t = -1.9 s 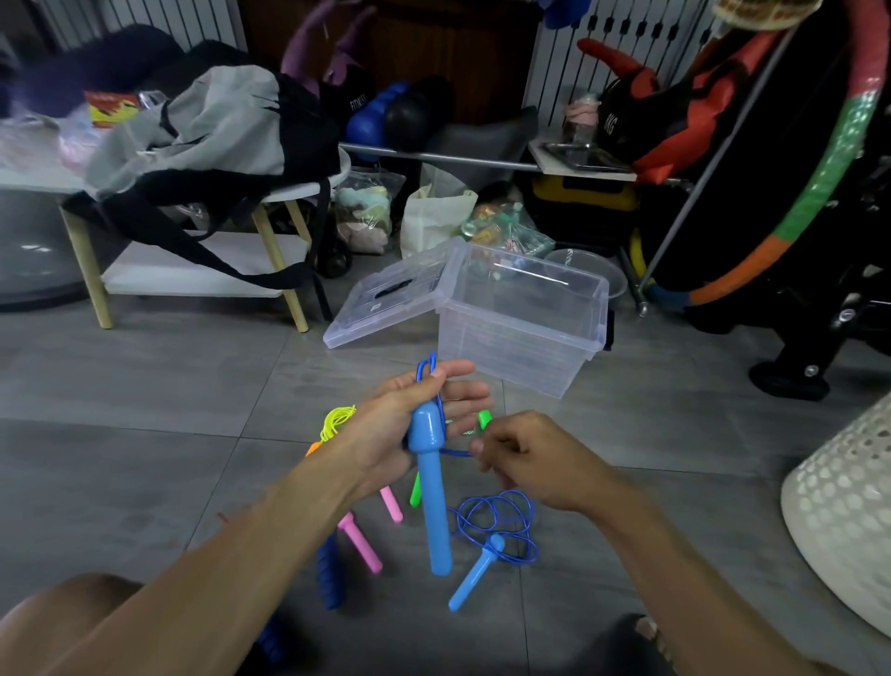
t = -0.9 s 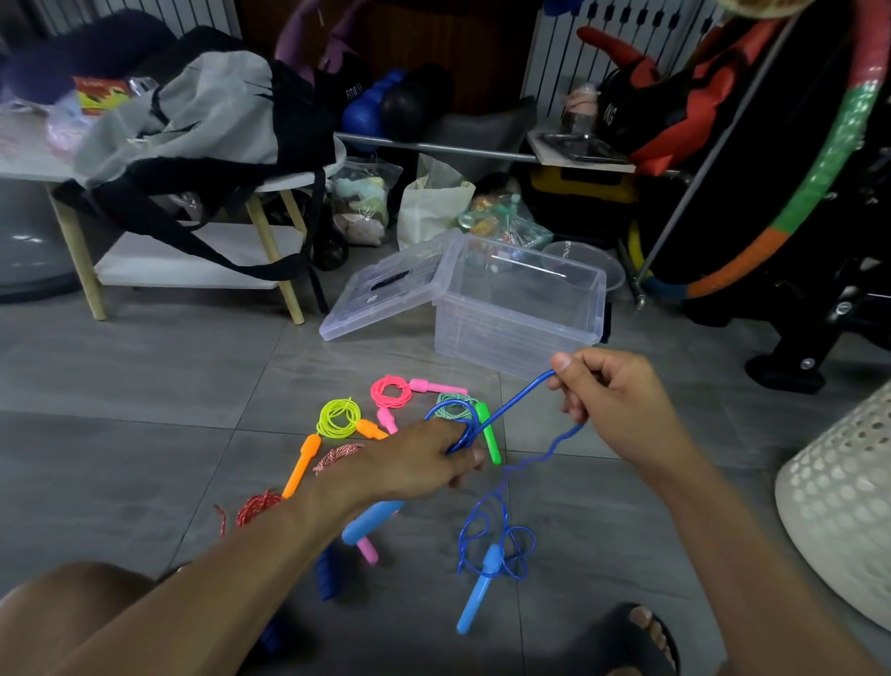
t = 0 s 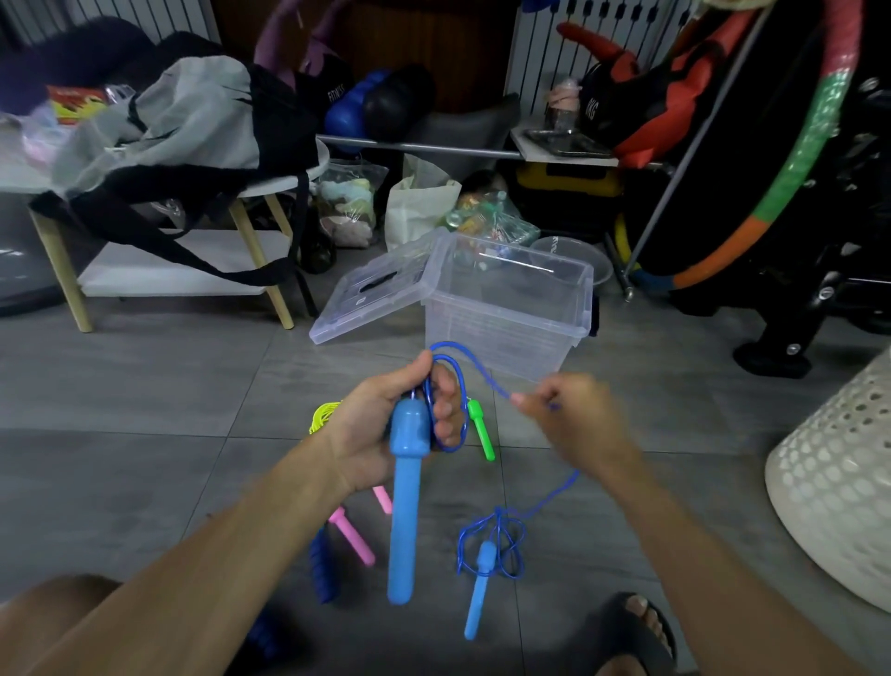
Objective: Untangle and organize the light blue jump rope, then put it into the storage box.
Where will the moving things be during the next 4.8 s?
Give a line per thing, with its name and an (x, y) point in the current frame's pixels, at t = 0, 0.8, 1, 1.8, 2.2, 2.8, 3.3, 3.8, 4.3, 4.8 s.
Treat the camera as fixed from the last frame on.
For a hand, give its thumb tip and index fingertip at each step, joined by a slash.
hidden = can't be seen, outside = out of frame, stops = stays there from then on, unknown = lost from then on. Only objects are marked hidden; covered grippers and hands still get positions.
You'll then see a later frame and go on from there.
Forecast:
light blue jump rope: (425, 411) (433, 425) (450, 422) (405, 442) (373, 404) (410, 404) (445, 422) (391, 410) (392, 409) (408, 398)
left hand: (440, 354)/(451, 394) (456, 395)/(470, 420) (481, 412)/(470, 454) (448, 389)/(431, 426) (375, 341)/(384, 370) (433, 371)/(448, 355) (482, 414)/(497, 439) (429, 357)/(440, 380) (434, 367)/(436, 379) (431, 362)/(447, 360)
right hand: (514, 395)/(536, 421) (483, 421)/(487, 422) (499, 397)/(514, 399) (542, 359)/(546, 397) (551, 383)/(553, 384) (470, 441)/(469, 465) (501, 394)/(500, 368) (521, 419)/(524, 417) (540, 366)/(530, 389) (433, 445)/(428, 461)

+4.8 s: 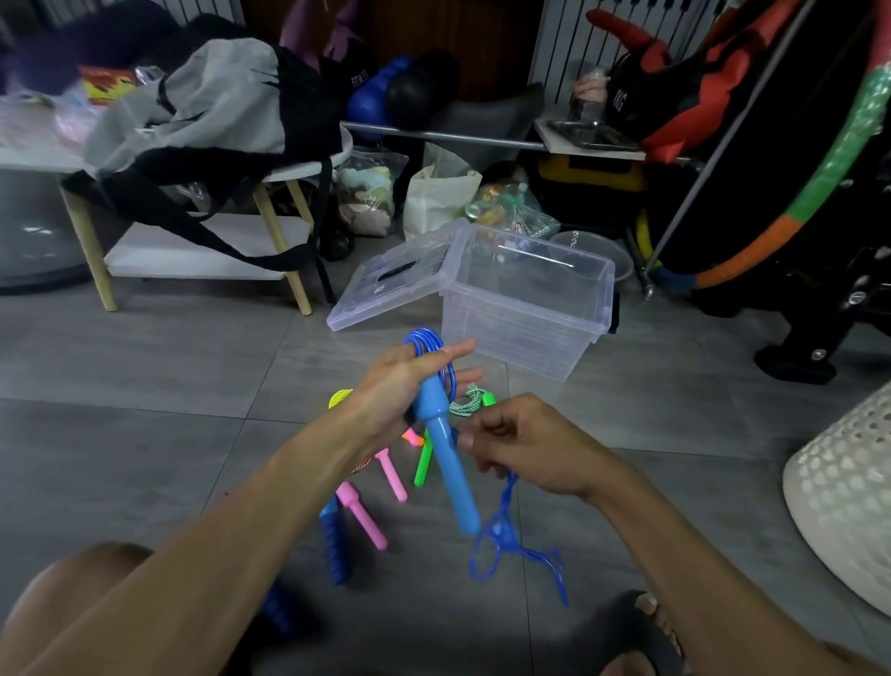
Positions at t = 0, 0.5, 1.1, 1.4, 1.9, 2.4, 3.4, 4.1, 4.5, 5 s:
light blue jump rope: (433, 387) (452, 399) (400, 387) (401, 383) (393, 371) (384, 367) (420, 372) (479, 420) (407, 379) (433, 377)
left hand: (457, 352)/(473, 351) (473, 427)/(443, 420) (429, 361)/(421, 384) (440, 354)/(444, 378) (427, 328)/(447, 348) (418, 344)/(432, 368) (446, 343)/(456, 311) (509, 437)/(515, 454) (422, 332)/(438, 346) (465, 354)/(479, 324)
right hand: (458, 435)/(452, 451) (500, 442)/(507, 412) (613, 360)/(607, 365) (595, 366)/(606, 342) (429, 443)/(432, 439) (540, 438)/(538, 406) (478, 397)/(476, 434) (505, 394)/(529, 401) (557, 377)/(561, 357) (479, 426)/(491, 453)

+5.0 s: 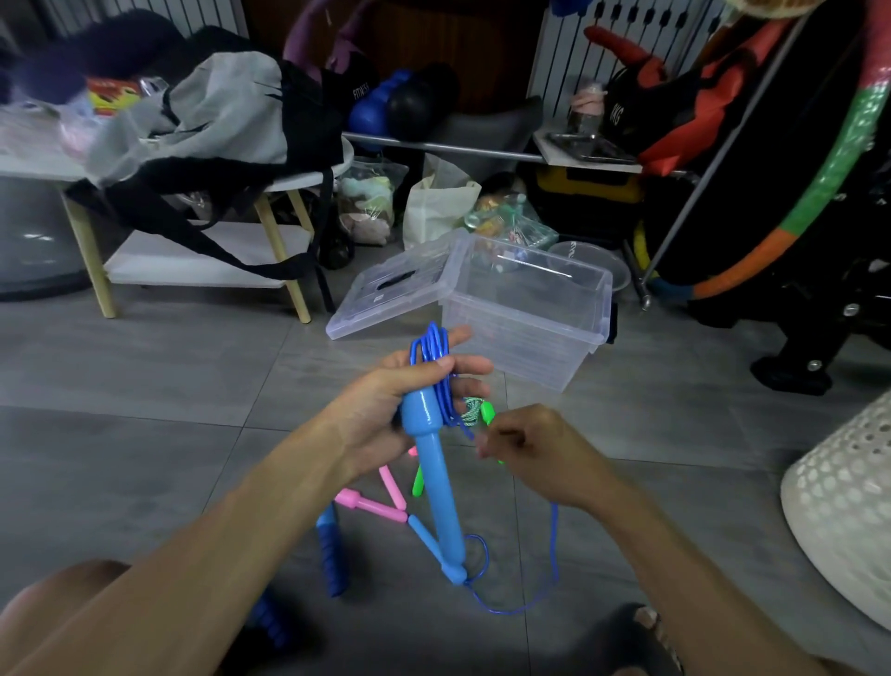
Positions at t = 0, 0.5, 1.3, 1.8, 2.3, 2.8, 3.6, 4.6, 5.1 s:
light blue jump rope: (433, 387) (410, 368) (447, 421) (478, 454) (438, 410) (456, 405) (450, 412) (382, 365) (471, 426)
left hand: (465, 365)/(480, 336) (452, 378)/(422, 387) (459, 432)/(474, 440) (520, 446)/(490, 467) (460, 379)/(474, 363) (485, 401)/(458, 433) (464, 394)/(497, 392) (437, 387)/(407, 402) (503, 442)/(502, 456)
right hand: (479, 436)/(491, 463) (503, 441)/(507, 429) (574, 434)/(572, 410) (582, 368)/(577, 396) (461, 469)/(479, 478) (497, 435)/(486, 442) (586, 377)/(593, 360) (489, 458)/(491, 471) (513, 410)/(524, 408)

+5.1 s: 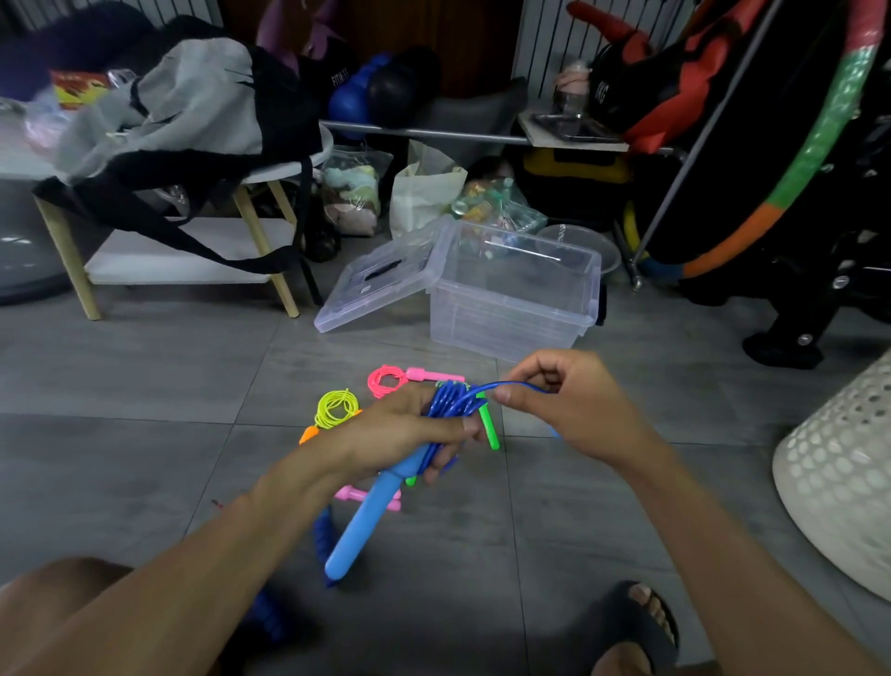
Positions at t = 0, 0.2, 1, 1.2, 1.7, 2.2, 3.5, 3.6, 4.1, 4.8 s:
light blue jump rope: (448, 411) (440, 419) (454, 423) (452, 412) (463, 423) (466, 427) (446, 414) (445, 416) (460, 449) (469, 455)
left hand: (481, 426)/(480, 440) (466, 411)/(452, 428) (475, 416)/(450, 435) (466, 411)/(462, 419) (456, 426)/(448, 415) (457, 404)/(444, 419) (439, 384)/(440, 407) (434, 385)/(433, 412) (452, 417)/(453, 435) (465, 423)/(464, 438)
right hand: (491, 393)/(502, 390) (524, 366)/(528, 372) (462, 419)/(444, 413) (461, 397)/(451, 406) (477, 402)/(466, 415) (473, 402)/(467, 406) (488, 440)/(484, 410) (532, 432)/(520, 426) (565, 354)/(557, 378) (503, 381)/(503, 386)

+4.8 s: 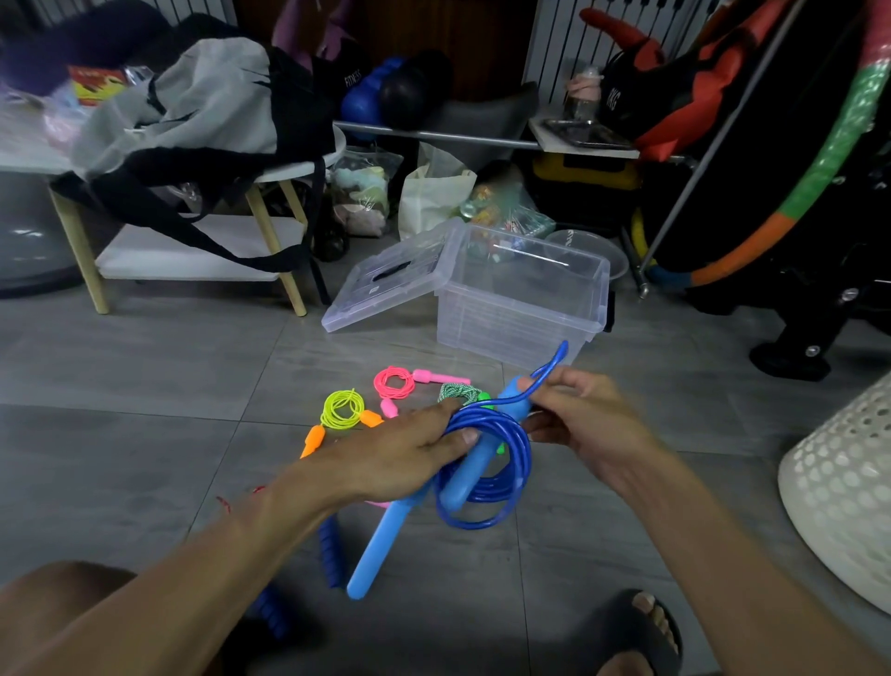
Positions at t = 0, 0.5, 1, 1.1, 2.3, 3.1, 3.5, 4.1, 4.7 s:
light blue jump rope: (483, 460) (487, 439) (501, 449) (504, 450) (460, 391) (473, 414) (486, 422) (493, 418) (461, 395)
left hand: (480, 427)/(480, 442) (478, 416)/(473, 432) (488, 420)/(482, 428) (489, 421)/(483, 428) (455, 375)/(446, 395) (454, 395)/(456, 411) (469, 397)/(473, 419) (475, 391)/(485, 408) (447, 373)/(439, 395)
right hand: (517, 386)/(517, 391) (510, 390)/(504, 393) (557, 364)/(553, 371) (543, 371)/(540, 380) (468, 431)/(483, 383) (632, 333)/(625, 342) (591, 347)/(577, 360) (510, 392)/(493, 391) (468, 414)/(480, 409)

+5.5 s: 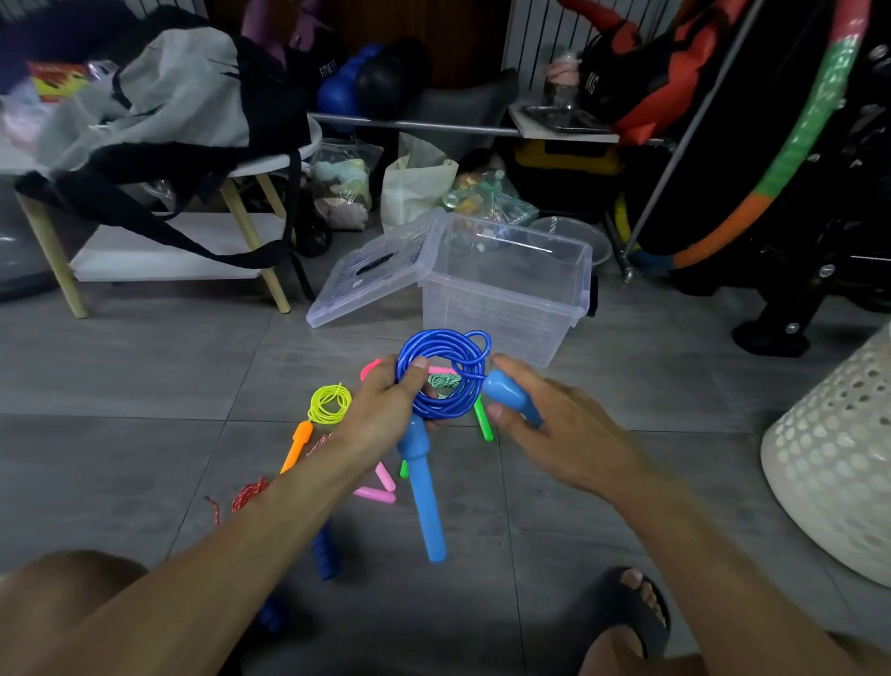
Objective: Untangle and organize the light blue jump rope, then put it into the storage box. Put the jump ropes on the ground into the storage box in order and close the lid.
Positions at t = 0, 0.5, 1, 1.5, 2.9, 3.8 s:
light blue jump rope: (441, 374) (446, 371) (514, 359) (567, 313) (548, 239) (462, 282)
left hand: (422, 358)/(432, 375) (425, 354)/(442, 376) (499, 339)/(503, 361) (559, 314)/(539, 336) (513, 285)/(495, 286) (487, 283)/(469, 277)
right hand: (492, 401)/(488, 354) (552, 354)/(546, 370) (533, 340)/(524, 354) (585, 292)/(581, 295) (555, 228)/(557, 235) (462, 277)/(466, 275)

